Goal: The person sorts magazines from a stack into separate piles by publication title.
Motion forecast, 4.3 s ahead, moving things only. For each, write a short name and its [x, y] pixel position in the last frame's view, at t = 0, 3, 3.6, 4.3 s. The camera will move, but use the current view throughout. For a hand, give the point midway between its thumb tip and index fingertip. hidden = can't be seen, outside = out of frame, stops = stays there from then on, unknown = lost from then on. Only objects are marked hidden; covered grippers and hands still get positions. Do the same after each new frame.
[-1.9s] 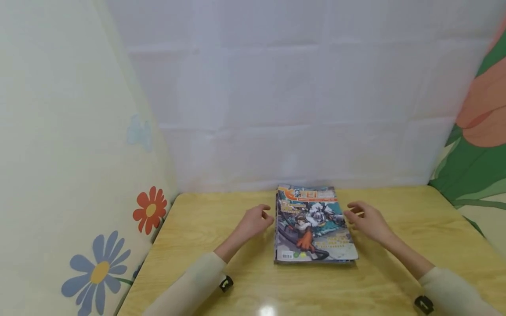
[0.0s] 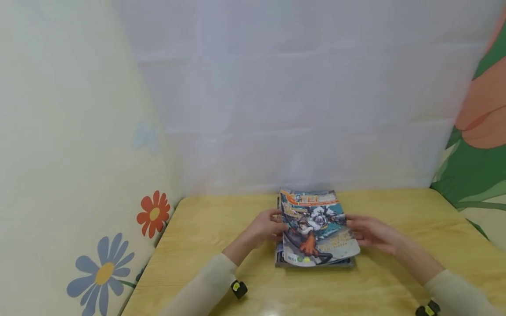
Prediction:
orange-titled comic magazine: [315, 226] [403, 217] [401, 224] [402, 224]
left hand: [269, 217] [353, 213] [355, 218] [337, 197]

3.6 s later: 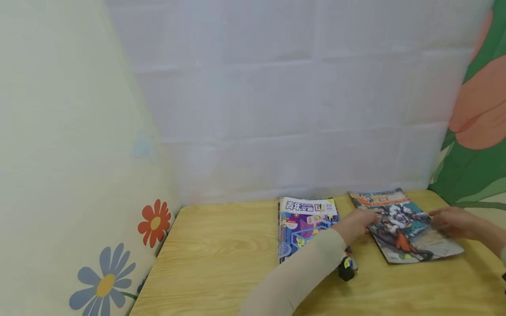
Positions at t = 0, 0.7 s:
left hand: [356, 221] [338, 200]

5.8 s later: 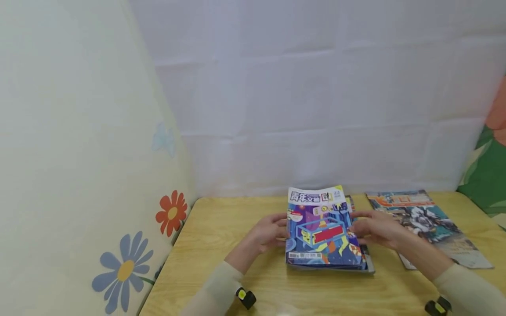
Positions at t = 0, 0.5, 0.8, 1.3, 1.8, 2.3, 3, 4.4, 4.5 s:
purple illustrated magazine: [321, 226] [301, 221] [286, 220] [259, 219] [240, 220] [238, 224] stops
left hand: [273, 223] [256, 221] [242, 220] [219, 218] [203, 219] [199, 223] [195, 215] [270, 213] [273, 214]
right hand: [333, 220] [312, 216] [296, 215] [269, 213] [251, 217] [248, 222] [248, 219] [321, 215] [324, 217]

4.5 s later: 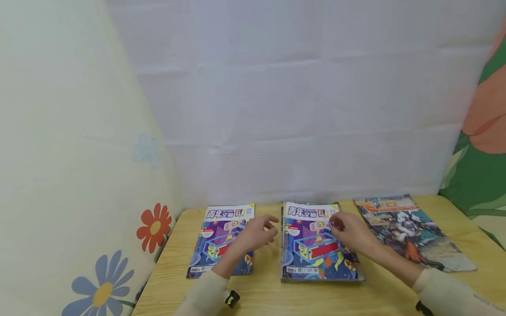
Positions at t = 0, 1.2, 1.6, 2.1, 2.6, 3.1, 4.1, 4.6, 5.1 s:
purple illustrated magazine: [316, 240] [317, 238] [318, 239] [319, 239] [318, 237] [320, 219] [297, 217] [270, 222] [245, 231]
left hand: [262, 224] [271, 238] [270, 233] [275, 232] [273, 228] [272, 216] [249, 215] [223, 222] [199, 230]
right hand: [314, 225] [328, 233] [329, 235] [329, 231] [327, 231] [330, 215] [311, 213] [284, 217] [257, 226]

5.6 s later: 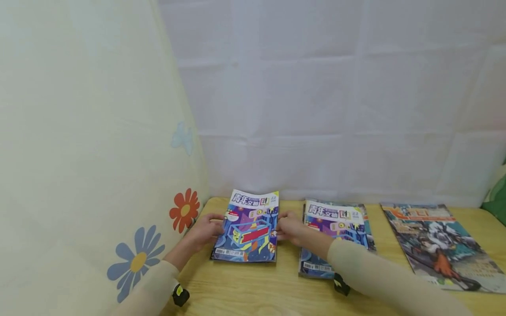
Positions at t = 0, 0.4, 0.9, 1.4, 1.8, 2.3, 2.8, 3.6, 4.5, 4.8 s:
left hand: [209, 221] [207, 222] [207, 222] [207, 220] [223, 219] [250, 220] [274, 221] [285, 228] [292, 227] [294, 230]
right hand: [261, 223] [257, 223] [257, 223] [263, 218] [280, 211] [303, 224] [324, 228] [346, 235] stops

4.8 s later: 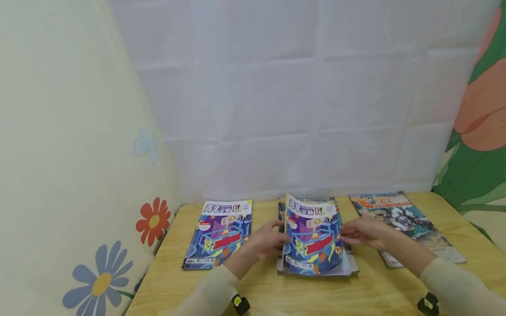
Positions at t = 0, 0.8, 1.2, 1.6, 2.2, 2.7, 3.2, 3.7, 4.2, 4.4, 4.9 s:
purple illustrated magazine: [313, 234] [312, 216] [305, 220] [300, 221] [283, 220] [260, 221] [240, 220] [227, 225] [223, 229] stops
left hand: [272, 229] [268, 212] [261, 217] [256, 220] [238, 221] [217, 224] [198, 222] [183, 224] [180, 228] stops
right hand: [322, 228] [320, 214] [318, 217] [312, 219] [294, 218] [272, 220] [251, 219] [237, 224] [232, 228] stops

